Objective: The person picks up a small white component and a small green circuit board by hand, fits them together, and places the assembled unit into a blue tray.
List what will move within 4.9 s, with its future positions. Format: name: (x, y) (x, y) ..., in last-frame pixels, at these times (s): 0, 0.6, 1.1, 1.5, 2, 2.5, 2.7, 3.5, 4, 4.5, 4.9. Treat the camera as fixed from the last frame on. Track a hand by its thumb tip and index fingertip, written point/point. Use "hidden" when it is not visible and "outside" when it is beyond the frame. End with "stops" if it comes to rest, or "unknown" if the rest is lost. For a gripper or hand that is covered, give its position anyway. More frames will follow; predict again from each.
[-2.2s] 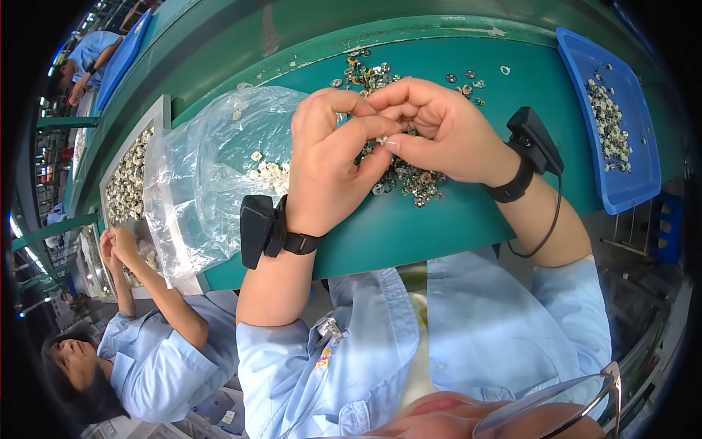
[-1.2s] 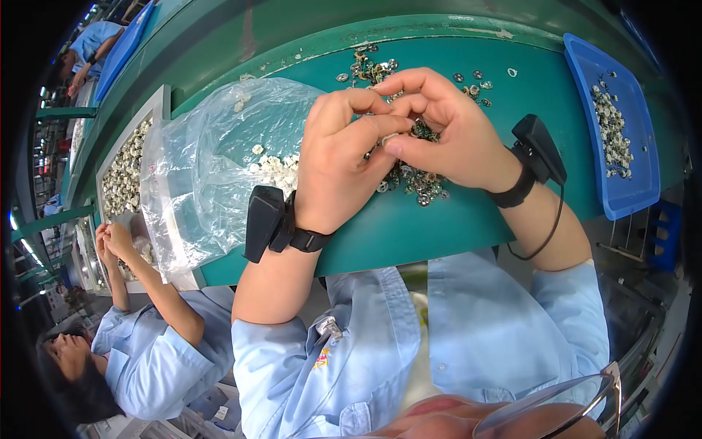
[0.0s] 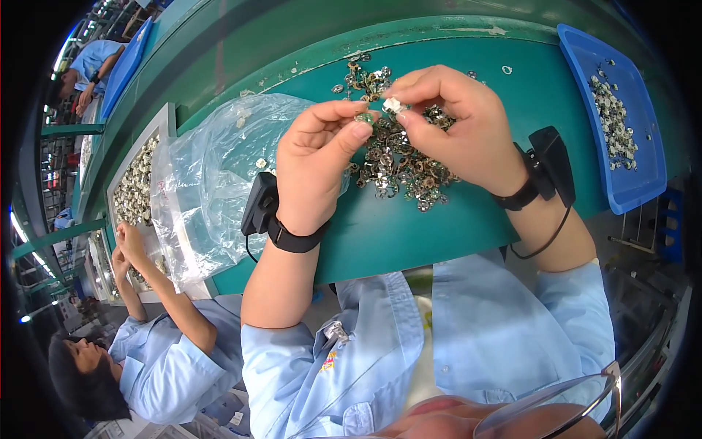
small white component: (392, 105) (386, 124) (394, 136) (395, 139) (386, 137) (388, 134) (384, 138) (377, 127) (385, 140) hidden hidden
small green circuit board: (363, 119) (378, 129) (386, 139) (386, 137) (379, 131) (381, 131) (378, 137) (372, 131) (382, 146) hidden hidden
left hand: (367, 129)/(361, 109) (373, 141)/(373, 117) (380, 148)/(376, 130) (383, 152)/(376, 135) (381, 149)/(372, 136) (383, 151)/(373, 139) (383, 153)/(373, 141) (366, 131)/(371, 122) (367, 128)/(379, 136) (318, 131)/(306, 125) (330, 155)/(319, 143)
right hand: (409, 119)/(406, 102) (395, 137)/(388, 119) (398, 159)/(396, 124) (395, 166)/(396, 128) (396, 151)/(385, 124) (399, 142)/(388, 121) (398, 147)/(386, 124) (389, 146)/(383, 117) (388, 160)/(388, 132) (562, 21)/(544, 14) (610, 62)/(589, 42)

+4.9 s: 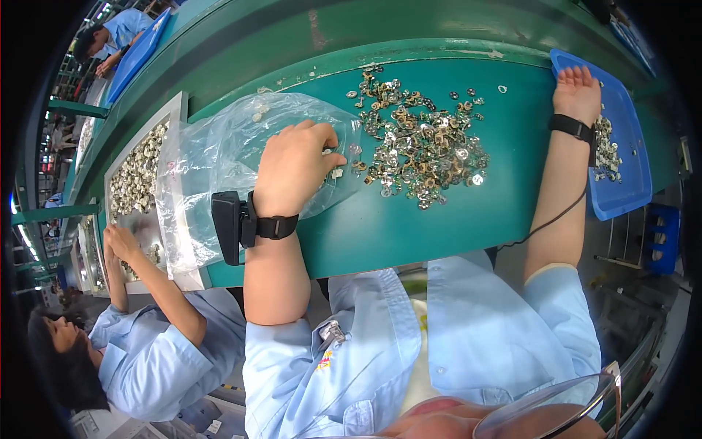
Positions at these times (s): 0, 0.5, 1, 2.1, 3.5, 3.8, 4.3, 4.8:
small white component: hidden hidden (371, 122) hidden hidden hidden hidden (436, 94)
small green circuit board: hidden hidden hidden (406, 120) (395, 148) (429, 158) (439, 147) (401, 106)
left hand: (338, 156)/(328, 144) (355, 136)/(355, 126) (376, 125)/(376, 117) (402, 136)/(406, 129) (395, 160)/(389, 135) (424, 171)/(423, 151) (435, 162)/(429, 146) (400, 116)/(393, 102)
right hand: (596, 81)/(577, 64) (409, 115)/(401, 102) (411, 126)/(413, 116) (415, 119)/(407, 112) (401, 162)/(396, 149) (402, 150)/(397, 131) (414, 141)/(407, 126) (436, 103)/(429, 86)

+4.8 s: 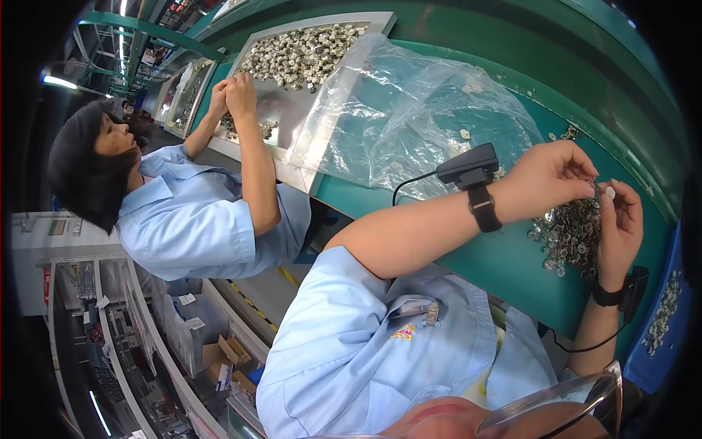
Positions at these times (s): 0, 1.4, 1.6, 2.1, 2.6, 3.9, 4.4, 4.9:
small white component: (610, 192) (605, 196) (604, 196) (599, 196) (596, 195) (579, 200) (583, 196) (586, 206)
small green circuit board: (593, 184) hidden (583, 190) (585, 193) (587, 193) (576, 200) (580, 198) (582, 207)
right hand: (606, 198)/(609, 182) (602, 203)/(605, 182) (605, 204)/(603, 182) (602, 203)/(602, 188) (596, 210)/(605, 195) (586, 214)/(587, 200) (581, 211)/(591, 197) (575, 217)/(593, 201)

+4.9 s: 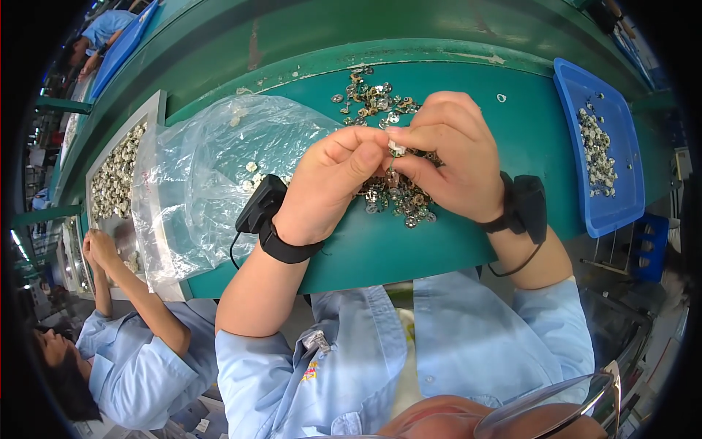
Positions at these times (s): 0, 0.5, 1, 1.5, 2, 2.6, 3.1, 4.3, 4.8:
small white component: (396, 148) (403, 133) hidden hidden hidden hidden hidden hidden hidden
small green circuit board: (392, 154) (399, 140) hidden hidden hidden hidden hidden hidden hidden
left hand: (376, 140)/(395, 147) (374, 135)/(385, 138) (320, 151)/(306, 141) (324, 184)/(320, 169) (377, 136)/(378, 127) (375, 161)/(373, 142) (370, 148)/(371, 133) (366, 136)/(365, 122) (388, 151)/(383, 130)
right hand: (395, 167)/(397, 139) (411, 139)/(412, 121) (607, 108)/(591, 90) (507, 49)/(486, 43) (390, 151)/(384, 133) (419, 107)/(419, 103) (411, 117)/(406, 101) (400, 150)/(406, 141) (402, 146)/(403, 138)

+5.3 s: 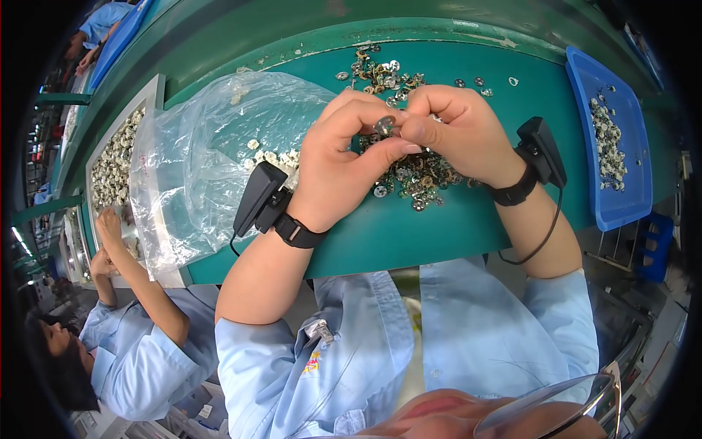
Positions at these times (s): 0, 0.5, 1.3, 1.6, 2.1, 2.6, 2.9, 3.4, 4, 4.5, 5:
small white component: hidden hidden hidden hidden hidden (438, 102) (425, 101) (414, 99) (430, 95) (411, 118) (393, 119)
small green circuit board: (387, 126) (398, 113) (374, 113) (380, 117) (383, 117) (373, 112) (379, 111) (393, 116) (394, 114) (401, 122) (389, 122)
left hand: (403, 145)/(400, 119) (388, 138)/(386, 110) (374, 120)/(382, 100) (364, 123)/(372, 102) (379, 128)/(384, 103) (362, 126)/(368, 92) (369, 128)/(378, 93) (381, 125)/(386, 98) (386, 125)/(391, 99) (391, 129)/(395, 103) (387, 133)/(387, 118)
right hand: (406, 131)/(401, 131) (409, 125)/(404, 120) (407, 131)/(406, 117) (391, 147)/(394, 127) (400, 144)/(404, 137) (421, 121)/(415, 92) (421, 115)/(408, 88) (420, 116)/(408, 89) (438, 102)/(423, 83) (416, 135)/(409, 102) (410, 133)/(399, 112)

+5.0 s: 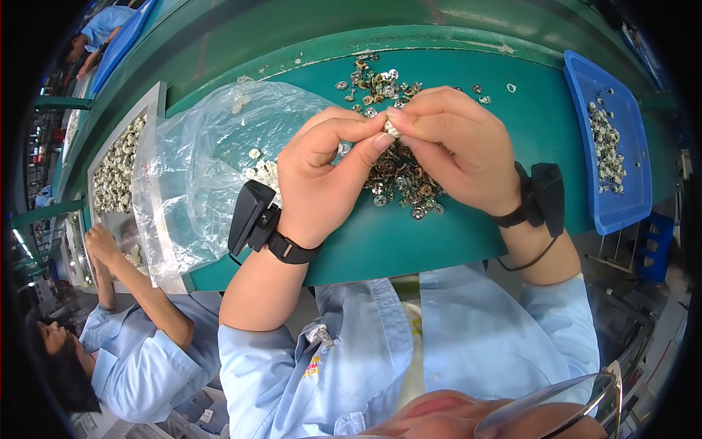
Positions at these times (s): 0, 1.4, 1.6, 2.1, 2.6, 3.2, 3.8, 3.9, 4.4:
small white component: (392, 128) (395, 130) (391, 138) (399, 135) (401, 111) hidden hidden hidden hidden
small green circuit board: (387, 132) (389, 132) (385, 138) (393, 139) (403, 119) hidden hidden hidden hidden
left hand: (385, 143)/(386, 128) (388, 145)/(379, 137) (387, 148)/(378, 142) (380, 134)/(385, 122) (377, 121)/(377, 96) (332, 128)/(323, 118) (330, 139)/(325, 132) (313, 121)/(310, 111) (298, 110)/(301, 96)
right hand: (408, 142)/(397, 122) (409, 145)/(401, 130) (405, 150)/(395, 137) (401, 150)/(402, 124) (408, 123)/(408, 104) (592, 77)/(578, 63) (415, 122)/(413, 107) (417, 117)/(420, 105) (416, 115)/(418, 106)

